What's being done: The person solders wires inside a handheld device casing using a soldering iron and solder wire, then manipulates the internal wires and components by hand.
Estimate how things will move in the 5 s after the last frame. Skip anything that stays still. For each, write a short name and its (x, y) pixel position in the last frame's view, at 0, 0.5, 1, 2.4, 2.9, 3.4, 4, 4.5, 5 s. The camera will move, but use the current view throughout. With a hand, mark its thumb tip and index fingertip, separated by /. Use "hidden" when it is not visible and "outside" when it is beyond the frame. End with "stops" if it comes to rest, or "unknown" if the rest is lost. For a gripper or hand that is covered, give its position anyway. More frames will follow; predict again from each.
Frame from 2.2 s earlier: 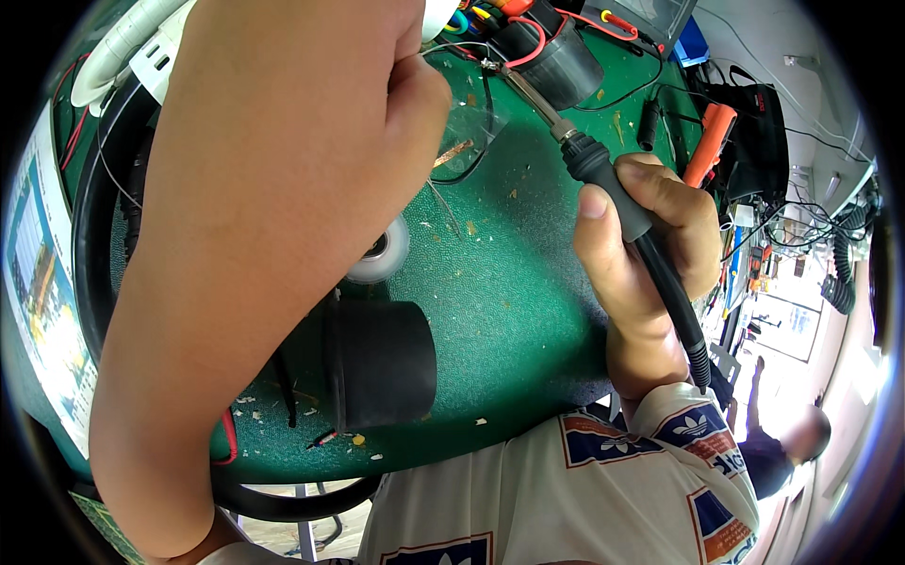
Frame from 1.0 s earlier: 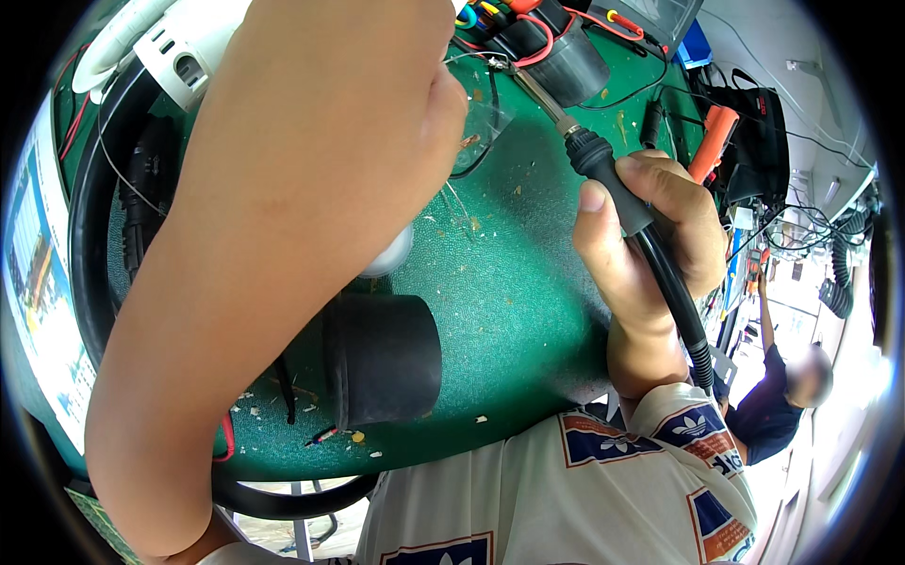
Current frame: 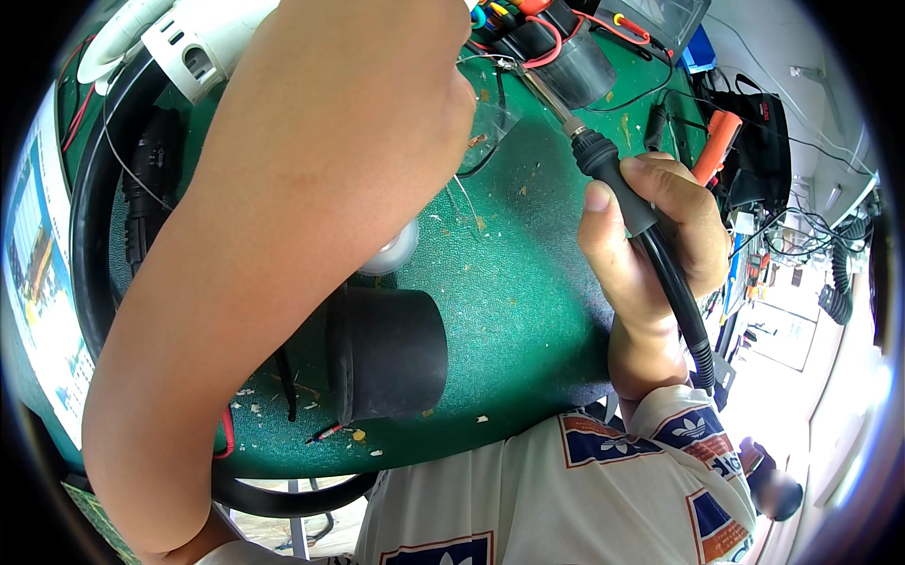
black-handled soldering iron: (612, 178) (611, 179) (609, 179) (608, 184) (609, 184) (609, 185) (649, 191) (633, 196) (617, 192)
left hand: (429, 75)/(410, 89) (432, 74)/(413, 91) (450, 75)/(432, 90) (479, 75)/(460, 93) (454, 74)/(437, 90) (431, 75)/(415, 90) (445, 74)/(430, 86) (432, 76)/(425, 82) (424, 69)/(411, 80)
right hand: (585, 190)/(630, 170) (582, 191)/(630, 172) (584, 192)/(628, 173) (579, 194)/(625, 174) (579, 195)/(627, 176) (582, 197)/(629, 177) (618, 206)/(675, 192) (602, 206)/(647, 193) (587, 203)/(629, 188)

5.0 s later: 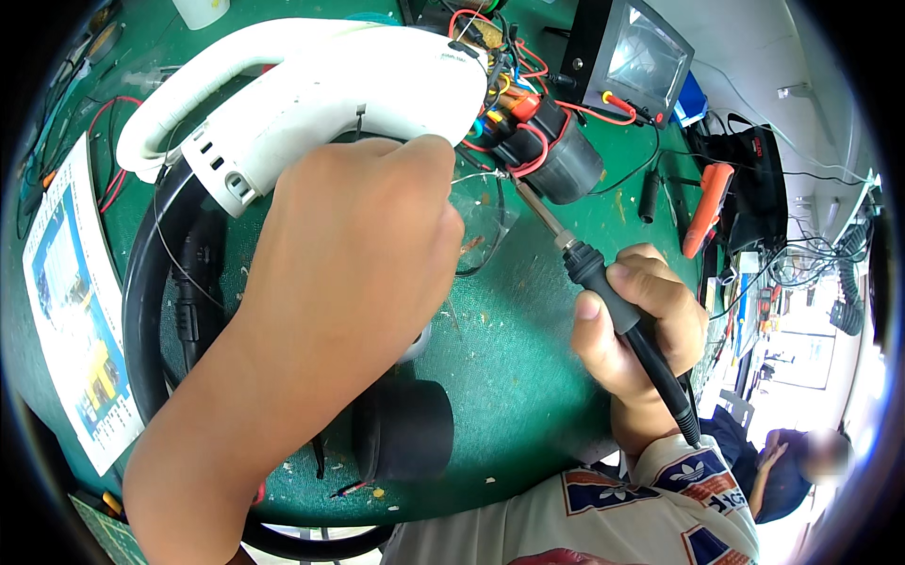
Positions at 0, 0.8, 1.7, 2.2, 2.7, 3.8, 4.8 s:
black-handled soldering iron: (600, 285) (592, 274) (591, 273) (588, 272) (586, 270) (654, 300) (725, 166)
thin silver solder wire: (465, 177) (477, 173) (485, 174) (490, 175) (492, 172) (461, 208) (464, 331)
left hand: (430, 192)/(419, 206) (435, 188)/(424, 201) (439, 187)/(430, 197) (440, 185)/(428, 199) (440, 181)/(431, 194) (423, 217)/(417, 216) (425, 318)/(436, 301)
right hand: (574, 297)/(610, 282) (569, 287)/(604, 269) (569, 283)/(601, 266) (567, 283)/(606, 268) (566, 281)/(607, 267) (626, 331)/(682, 301) (698, 191)/(686, 157)

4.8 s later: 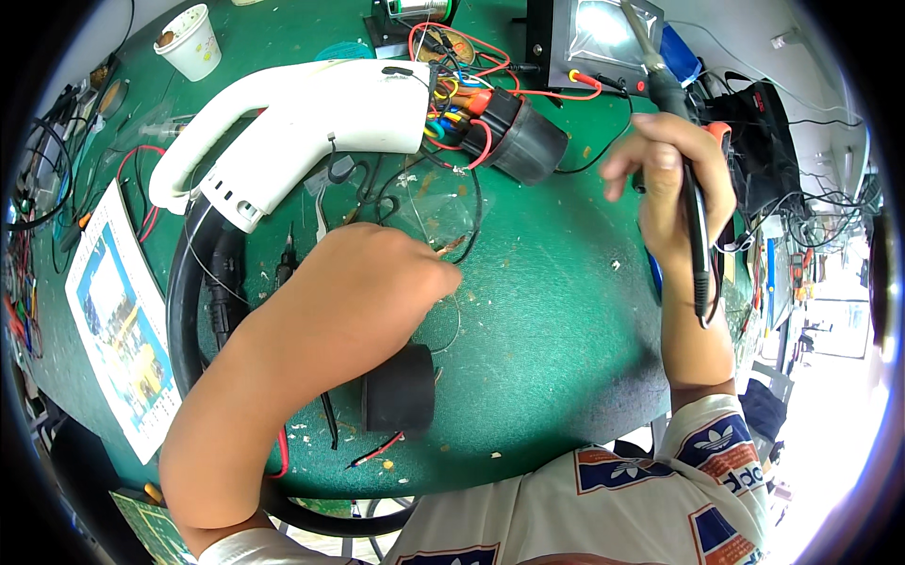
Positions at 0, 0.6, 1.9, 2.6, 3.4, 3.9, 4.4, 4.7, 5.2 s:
black-handled soldering iron: (673, 116) (543, 103) (576, 130) (546, 94) (573, 91) (680, 130) (702, 188) (701, 199) (696, 202)
thin silver solder wire: (455, 314) (449, 281) stops
red spliced wire of the device: (481, 158) (479, 158) (484, 149) (483, 154) (492, 149) (493, 150) (479, 140) (465, 143) (465, 143)
left hand: (416, 304)/(425, 288) (414, 194)/(428, 162) (424, 166)/(423, 148) (428, 170)/(424, 161) (427, 173)/(419, 165) (425, 175)/(423, 160) (406, 170)/(417, 140) (405, 167)/(421, 145) (392, 165)/(406, 144)
right hand: (648, 147)/(630, 116) (501, 160)/(493, 135) (505, 145)/(509, 126) (500, 150)/(504, 133) (515, 148)/(522, 130) (729, 274)/(705, 95) (739, 332)/(753, 157) (735, 337)/(742, 167) (761, 319)/(722, 196)

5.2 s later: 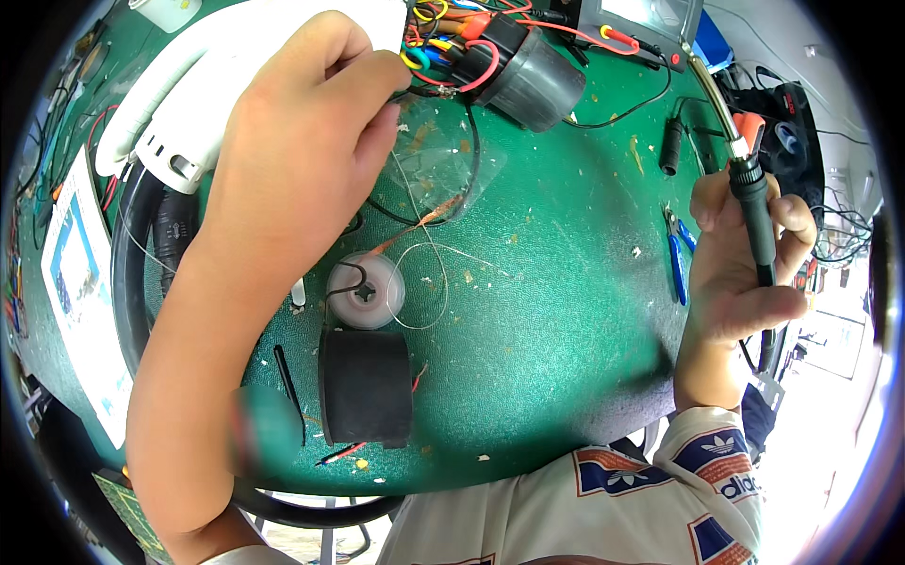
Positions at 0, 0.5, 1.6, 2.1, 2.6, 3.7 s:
black-handled soldering iron: (752, 201) (740, 182) (763, 282) (751, 255) (762, 256) hidden
red spliced wire of the device: (477, 83) (477, 83) (477, 83) (477, 83) (477, 83) (482, 61)
left hand: (376, 107)/(395, 80) (375, 116)/(385, 91) (333, 109)/(338, 93) (347, 110)/(352, 93) (370, 114)/(379, 93) (400, 75)/(404, 51)
right hand: (799, 352)/(782, 201) (804, 257)/(762, 177) (780, 301)/(768, 289) (773, 279)/(752, 260) (790, 282)/(780, 273) (505, 51)/(500, 38)

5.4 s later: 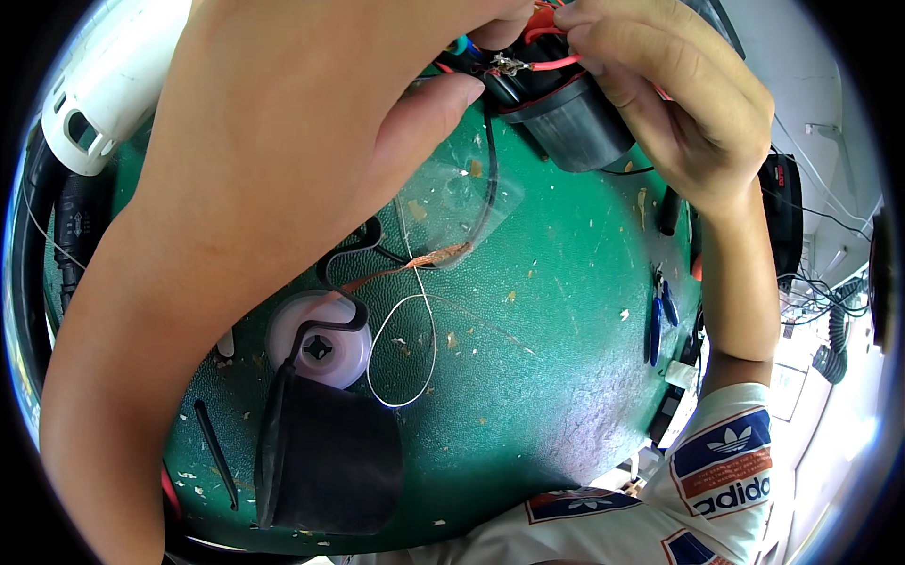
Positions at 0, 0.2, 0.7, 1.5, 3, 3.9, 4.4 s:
red spliced wire of the device: (552, 64) (548, 58) (538, 74) (537, 75) (538, 58) (517, 76) (508, 72)
left hand: (426, 55)/(472, 22) (426, 52)/(466, 18) (425, 78)/(450, 49) (405, 69)/(423, 47) (410, 70)/(462, 4) (354, 58)/(423, 9) (411, 65)/(438, 44)
right hand: (575, 48)/(582, 34) (575, 37)/(586, 23) (576, 63)/(567, 40) (569, 75)/(577, 42) (576, 43)/(580, 6) (585, 62)/(597, 27) (561, 75)/(570, 40)

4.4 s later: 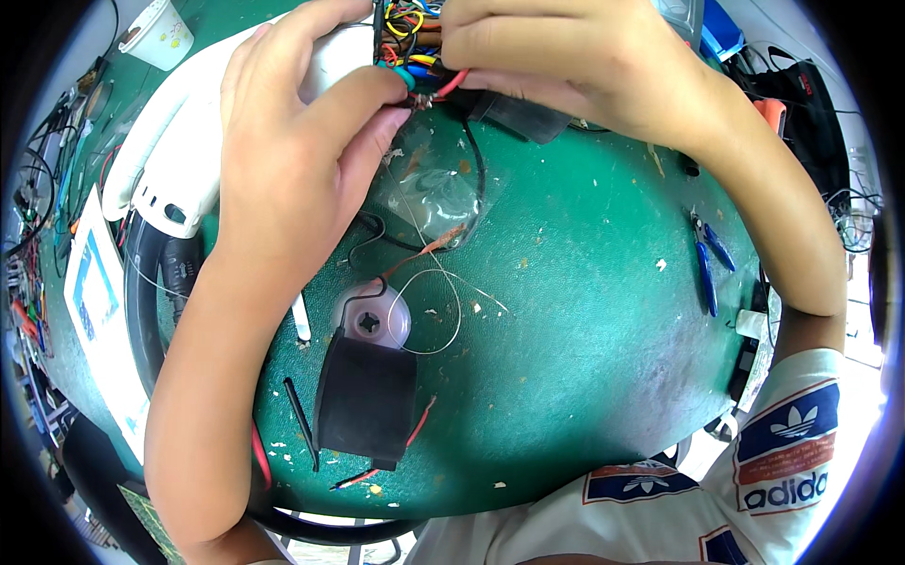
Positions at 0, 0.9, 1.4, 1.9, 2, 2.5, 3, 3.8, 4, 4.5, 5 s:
red spliced wire of the device: (450, 86) (416, 32) (442, 42) (468, 88) (473, 101) (481, 106) (476, 95) (473, 87) (462, 83) (473, 81) (465, 87)
left hand: (381, 108)/(389, 88) (359, 83)/(339, 50) (370, 85)/(359, 55) (385, 110)/(391, 81) (352, 101)/(353, 81) (349, 101)/(354, 78) (345, 93)/(358, 79) (363, 100)/(364, 83) (365, 108)/(367, 91) (385, 112)/(381, 89) (401, 98)/(388, 87)
right hand: (486, 73)/(468, 48) (477, 60)/(487, 49) (481, 71)/(481, 58) (519, 94)/(504, 71) (526, 101)/(514, 76) (512, 104)/(499, 77) (502, 98)/(495, 73) (506, 83)/(492, 60) (500, 82)/(488, 63) (505, 84)/(497, 65) (498, 86)/(486, 66)

